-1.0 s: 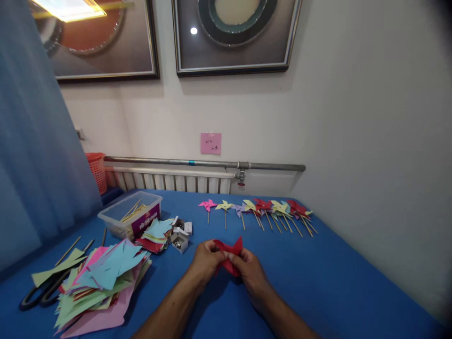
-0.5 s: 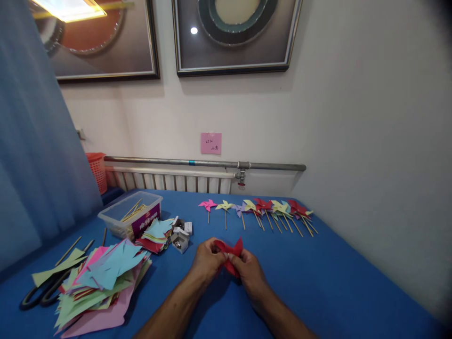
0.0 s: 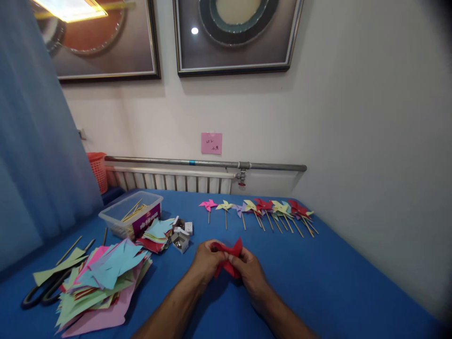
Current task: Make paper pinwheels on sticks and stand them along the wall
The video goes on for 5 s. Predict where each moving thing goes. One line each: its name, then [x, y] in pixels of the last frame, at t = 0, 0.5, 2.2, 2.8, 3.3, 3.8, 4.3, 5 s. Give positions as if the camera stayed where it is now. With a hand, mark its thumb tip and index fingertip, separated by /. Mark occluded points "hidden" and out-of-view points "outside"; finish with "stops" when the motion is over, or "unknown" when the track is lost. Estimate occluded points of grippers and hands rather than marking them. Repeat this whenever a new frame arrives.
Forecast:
left hand: [228, 255]/[226, 249] [229, 252]/[227, 250] [153, 202]/[154, 203] unknown

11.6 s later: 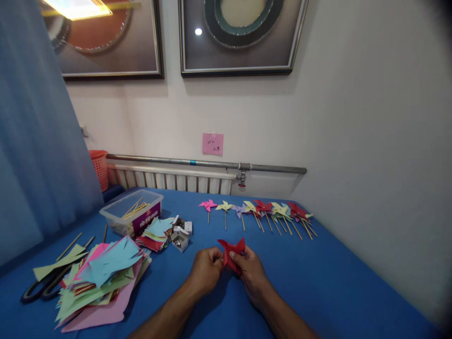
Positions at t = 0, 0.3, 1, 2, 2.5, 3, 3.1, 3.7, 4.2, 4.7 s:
red paper pinwheel: [232, 254] [232, 254] [234, 249] [225, 228] [220, 231] stops
thin wooden stick: hidden hidden [218, 276] [223, 251] [220, 255] stops
left hand: [221, 261]/[224, 265] [220, 262]/[224, 265] [225, 267]/[222, 269] [226, 251]/[222, 254] [220, 247]/[212, 256] [212, 243]/[209, 250] [209, 240]/[208, 247] [209, 234]/[206, 240] [219, 243]/[214, 250] [209, 235]/[207, 241]
right hand: [228, 250]/[229, 247] [228, 250]/[230, 247] [234, 243]/[236, 242] [220, 262]/[222, 267] [219, 269]/[221, 270] stops

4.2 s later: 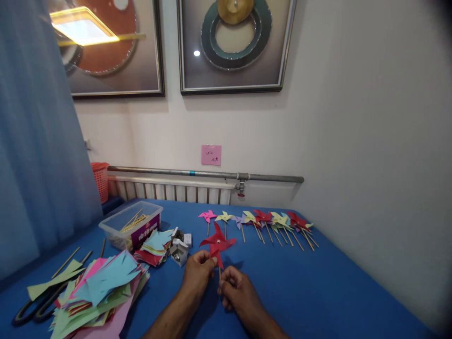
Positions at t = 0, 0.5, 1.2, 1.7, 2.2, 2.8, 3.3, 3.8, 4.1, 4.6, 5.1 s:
red paper pinwheel: [218, 242] [216, 243] [221, 239] [219, 239] [216, 241] [218, 240] [218, 240] [223, 238] [218, 236] [214, 234] [218, 232]
thin wooden stick: [220, 270] [219, 268] [222, 266] [222, 267] [220, 272] [219, 265] [219, 265] [223, 260] [219, 258] [217, 259] [220, 257]
left hand: [218, 256]/[212, 264] [208, 248]/[206, 255] [214, 252]/[211, 261] [207, 245]/[206, 256] [225, 257]/[215, 267] [215, 252]/[211, 259] [205, 244]/[204, 251] [227, 263]/[222, 272] [223, 261]/[219, 269] [221, 259]/[217, 265] [224, 264]/[220, 272]

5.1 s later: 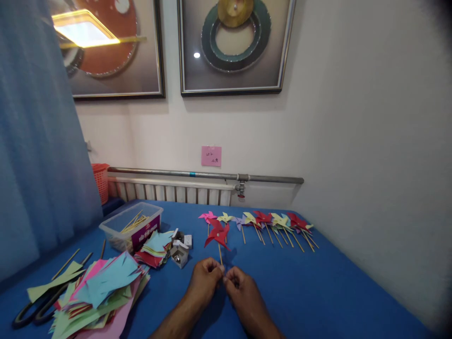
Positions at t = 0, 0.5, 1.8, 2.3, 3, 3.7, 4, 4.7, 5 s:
red paper pinwheel: [218, 234] [224, 232] [232, 216] [233, 217] stops
thin wooden stick: [221, 258] [227, 260] [236, 229] [237, 230] stops
left hand: [225, 265]/[221, 274] [218, 264]/[216, 275] [222, 273]/[223, 279] [221, 273]/[222, 279] [221, 272]/[221, 279] [212, 265]/[212, 273] [211, 263]/[208, 273] stops
right hand: [225, 277]/[226, 283] [230, 272]/[230, 281] [241, 234]/[241, 238] [240, 235]/[240, 239] [239, 235]/[240, 237] [215, 276]/[217, 293] [226, 273]/[230, 294] [215, 281]/[224, 301] [216, 282]/[224, 303]

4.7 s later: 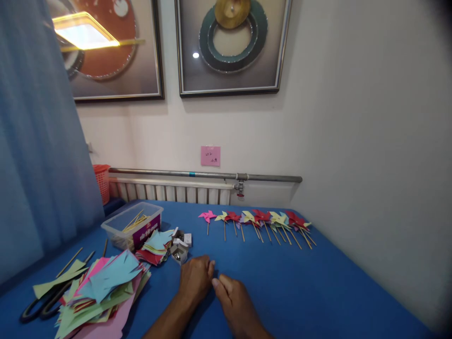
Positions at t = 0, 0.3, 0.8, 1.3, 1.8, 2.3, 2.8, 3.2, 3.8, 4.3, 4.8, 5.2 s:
red paper sheet: [148, 256] [148, 256] [148, 256] [148, 256] [148, 256] [148, 256] [148, 256] [139, 256] [168, 245] [166, 244] [167, 231] [220, 257]
left hand: [210, 260]/[209, 269] [210, 258]/[208, 268] [209, 258]/[207, 268] [208, 258]/[206, 267] [192, 250]/[189, 255] [187, 251]/[187, 253] [160, 254]/[163, 257] [154, 256]/[160, 258] [166, 245]/[168, 249] [159, 240]/[162, 240] [162, 235]/[163, 236] [212, 259]/[216, 262]
right hand: [213, 277]/[222, 296] [214, 278]/[222, 298] [214, 279]/[222, 298] [213, 279]/[222, 297] [213, 277]/[224, 296] [215, 276]/[224, 295] [214, 276]/[224, 294] [214, 276]/[224, 294] [213, 277]/[225, 295] [214, 278]/[224, 295] [215, 272]/[225, 292] [229, 256]/[216, 258]

